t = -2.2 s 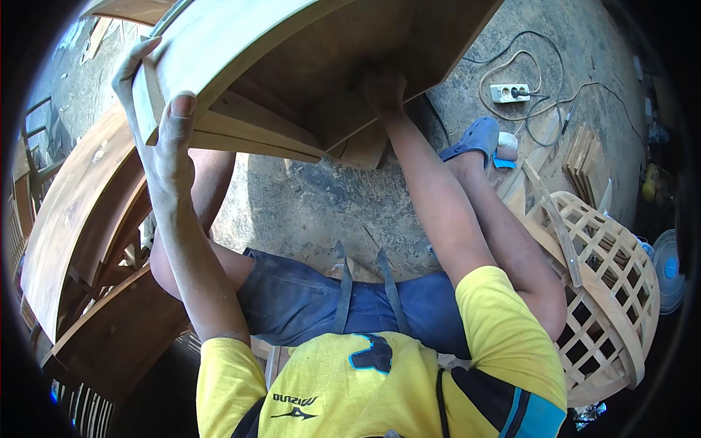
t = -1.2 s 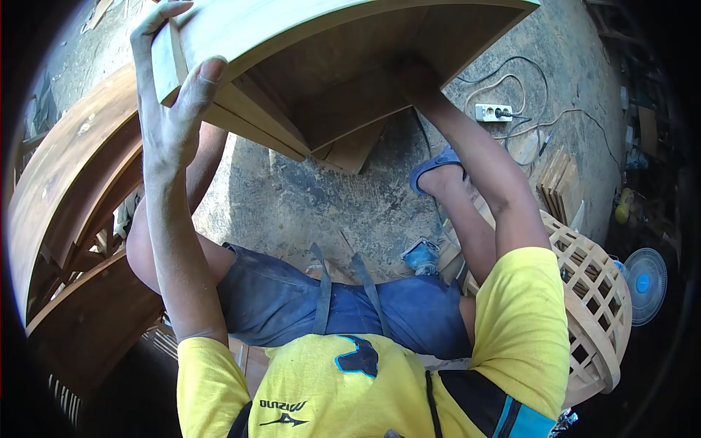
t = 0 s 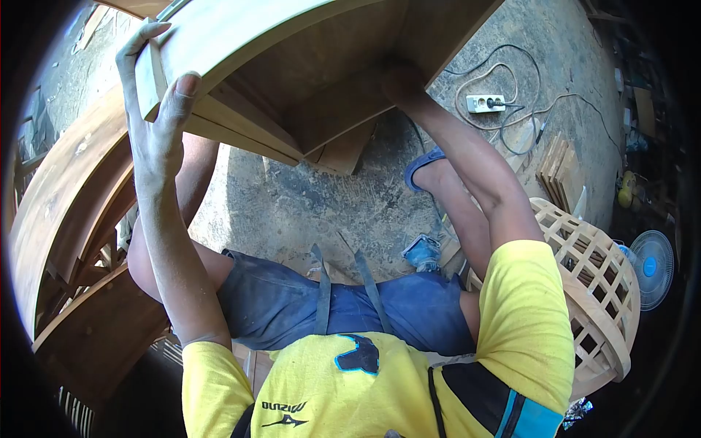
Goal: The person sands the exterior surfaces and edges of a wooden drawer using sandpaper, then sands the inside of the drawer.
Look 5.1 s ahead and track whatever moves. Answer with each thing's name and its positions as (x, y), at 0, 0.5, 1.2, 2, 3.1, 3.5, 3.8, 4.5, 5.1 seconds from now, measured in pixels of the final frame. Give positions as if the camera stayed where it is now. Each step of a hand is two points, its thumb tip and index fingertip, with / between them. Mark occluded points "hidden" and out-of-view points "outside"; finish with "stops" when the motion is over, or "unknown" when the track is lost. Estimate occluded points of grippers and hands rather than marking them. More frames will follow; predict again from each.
light wooden drawer: (307, 64) (321, 58) (314, 66) (319, 55) (319, 55) (319, 55) (321, 54) (308, 64) (310, 64)
small piece of sandpaper: (394, 66) (389, 66) (381, 66) (359, 68) (364, 55) (356, 73) (309, 116) (391, 66) (324, 135)
right hand: (375, 70)/(375, 61) (395, 94)/(395, 86) (369, 69)/(374, 63) (358, 59)/(370, 51) (361, 56)/(362, 52) (348, 65)/(351, 63) (311, 99)/(321, 87) (365, 68)/(372, 63) (334, 118)/(333, 104)

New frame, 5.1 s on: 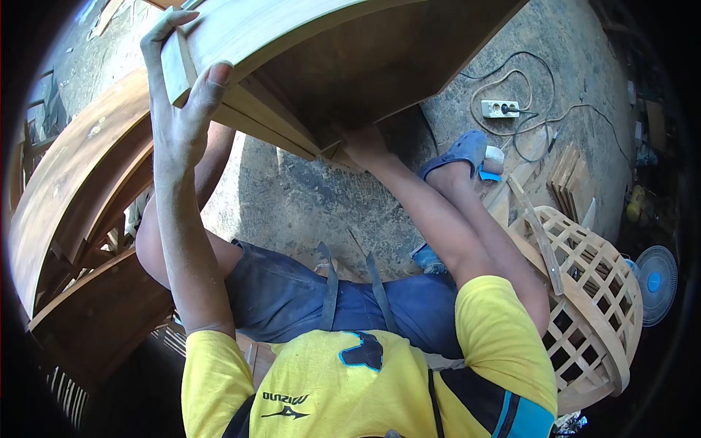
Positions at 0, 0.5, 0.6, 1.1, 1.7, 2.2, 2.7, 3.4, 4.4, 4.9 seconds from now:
light wooden drawer: (334, 57) (331, 63) (327, 63) (308, 51) (252, 70) (289, 60) (336, 62) (369, 73) (339, 86) (316, 101)
small piece of sandpaper: (340, 131) (368, 112) (420, 96) (413, 62) (405, 67) (412, 64) (363, 107) (316, 107) (319, 132) (344, 130)
left hand: (226, 70)/(191, 13) (230, 66)/(190, 13) (230, 66)/(194, 12) (229, 68)/(191, 11) (242, 74)/(195, 16) (240, 76)/(193, 16) (243, 79)/(198, 12) (243, 64)/(193, 6) (229, 66)/(197, 9) (237, 63)/(193, 9)
right hand: (350, 115)/(349, 101) (368, 127)/(356, 115) (396, 107)/(389, 95) (404, 69)/(405, 61) (393, 76)/(394, 69) (387, 72)/(385, 66) (359, 96)/(360, 88) (315, 109)/(313, 98) (316, 119)/(310, 111) (330, 129)/(331, 115)

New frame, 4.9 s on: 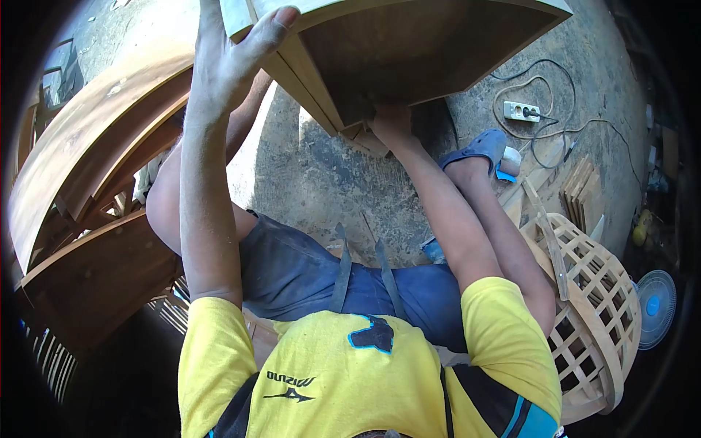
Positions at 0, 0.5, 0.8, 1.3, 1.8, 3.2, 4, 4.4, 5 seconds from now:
light wooden drawer: (383, 46) (369, 49) (367, 47) (496, 120) (478, 274) (478, 274) (409, 130) (407, 71) (322, 76)
small piece of sandpaper: (370, 112) (365, 153) (352, 143) (427, 132) (444, 151) (401, 260) (428, 161) (439, 124) (573, 97)
left hand: (291, 16)/outside (298, 20)/outside (296, 21)/outside (340, 100)/(272, 10) (346, 173)/(254, 63) (387, 270)/(374, 226) (135, 342)/(120, 310) (287, 84)/(280, 71) (187, 144)/(207, 131)
right hand: (356, 109)/(358, 95) (356, 135)/(357, 127) (349, 131)/(352, 125) (412, 137)/(418, 123) (438, 147)/(435, 144) (426, 261)/(420, 246) (486, 147)/(445, 108) (460, 68)/(464, 39) (623, 60)/outside

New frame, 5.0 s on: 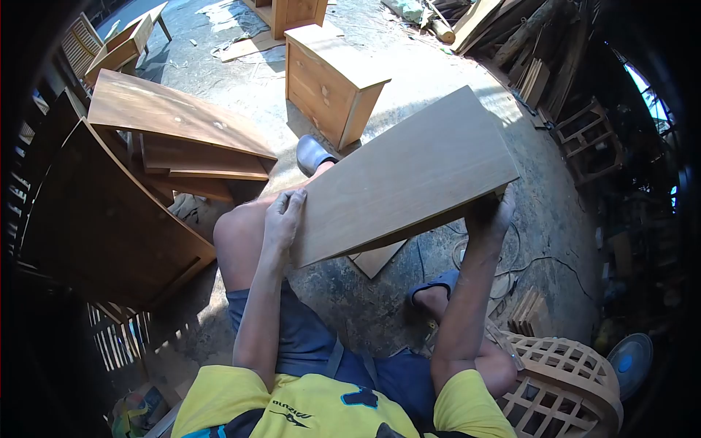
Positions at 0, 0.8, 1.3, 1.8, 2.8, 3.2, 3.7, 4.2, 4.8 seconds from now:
light wooden drawer: (400, 184) (402, 205) (415, 190) (411, 195) (414, 201) (413, 201) (412, 207) (420, 203) (421, 205)
small piece of sandpaper: (484, 205) (466, 215) (457, 198) (426, 231) (421, 236) (358, 257) (411, 244) (403, 242) (428, 237)
left hand: (300, 191)/(305, 195) (334, 180)/(323, 175) (388, 180)/(402, 145) (390, 176)/(407, 146) (397, 186)/(411, 154) (396, 189)/(411, 155) (399, 191)/(414, 158) (392, 188)/(408, 156) (402, 193)/(415, 158)
right hand: (505, 178)/(487, 161) (471, 202)/(465, 188) (471, 197)/(464, 184) (423, 234)/(425, 221) (402, 237)/(403, 229) (359, 257)/(356, 247) (399, 244)/(398, 239) (404, 243)/(405, 236) (416, 239)/(415, 229)

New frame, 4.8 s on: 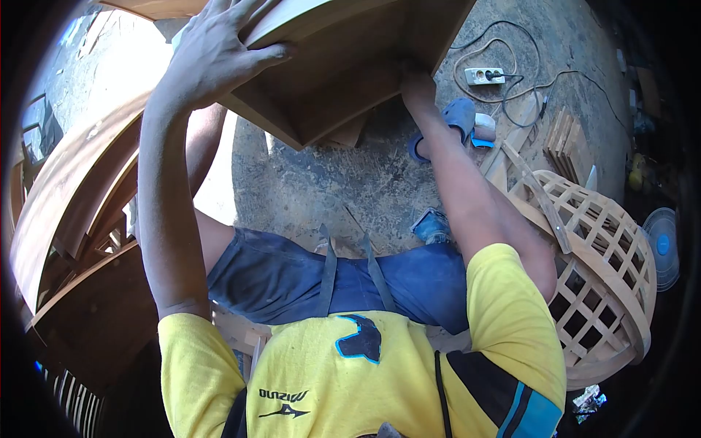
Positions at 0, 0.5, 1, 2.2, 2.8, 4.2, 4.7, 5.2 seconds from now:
light wooden drawer: (342, 57) (340, 52) (341, 41) (335, 53) (331, 47) (339, 61) (336, 67) (327, 66)
small piece of sandpaper: (410, 68) (394, 59) (403, 57) hidden hidden hidden hidden (314, 134)
left hand: (294, 54)/outside (302, 61)/outside (290, 49)/outside (301, 64)/outside (299, 62)/outside (306, 72)/outside (301, 65)/outside (286, 53)/outside
right hand: (393, 76)/(386, 63) (378, 68)/(373, 62) (390, 55)/(393, 47) (353, 63)/(358, 60) (299, 93)/(302, 81) (296, 98)/(295, 80) (294, 109)/(294, 90) (306, 126)/(305, 110)

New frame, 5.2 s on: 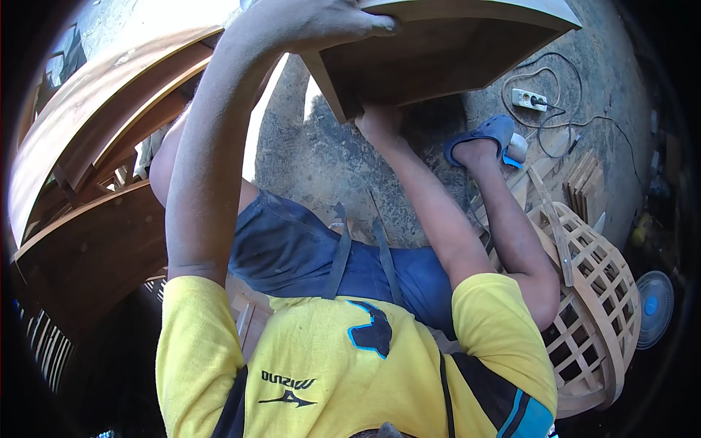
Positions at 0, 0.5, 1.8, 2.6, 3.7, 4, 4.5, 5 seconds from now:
light wooden drawer: (422, 49) (434, 52) (443, 37) (468, 36) (475, 25) (467, 27) (464, 33) (452, 36)
left hand: (385, 22)/outside (392, 32)/outside (385, 26)/outside (395, 28)/outside (390, 35)/outside stops
right hand: (355, 101)/(358, 85) (361, 68)/(363, 56) (459, 58)/(460, 52) (455, 92)/(453, 86) (451, 54)/(449, 49) (393, 59)/(390, 51) (399, 57)/(398, 50) (444, 62)/(443, 55)

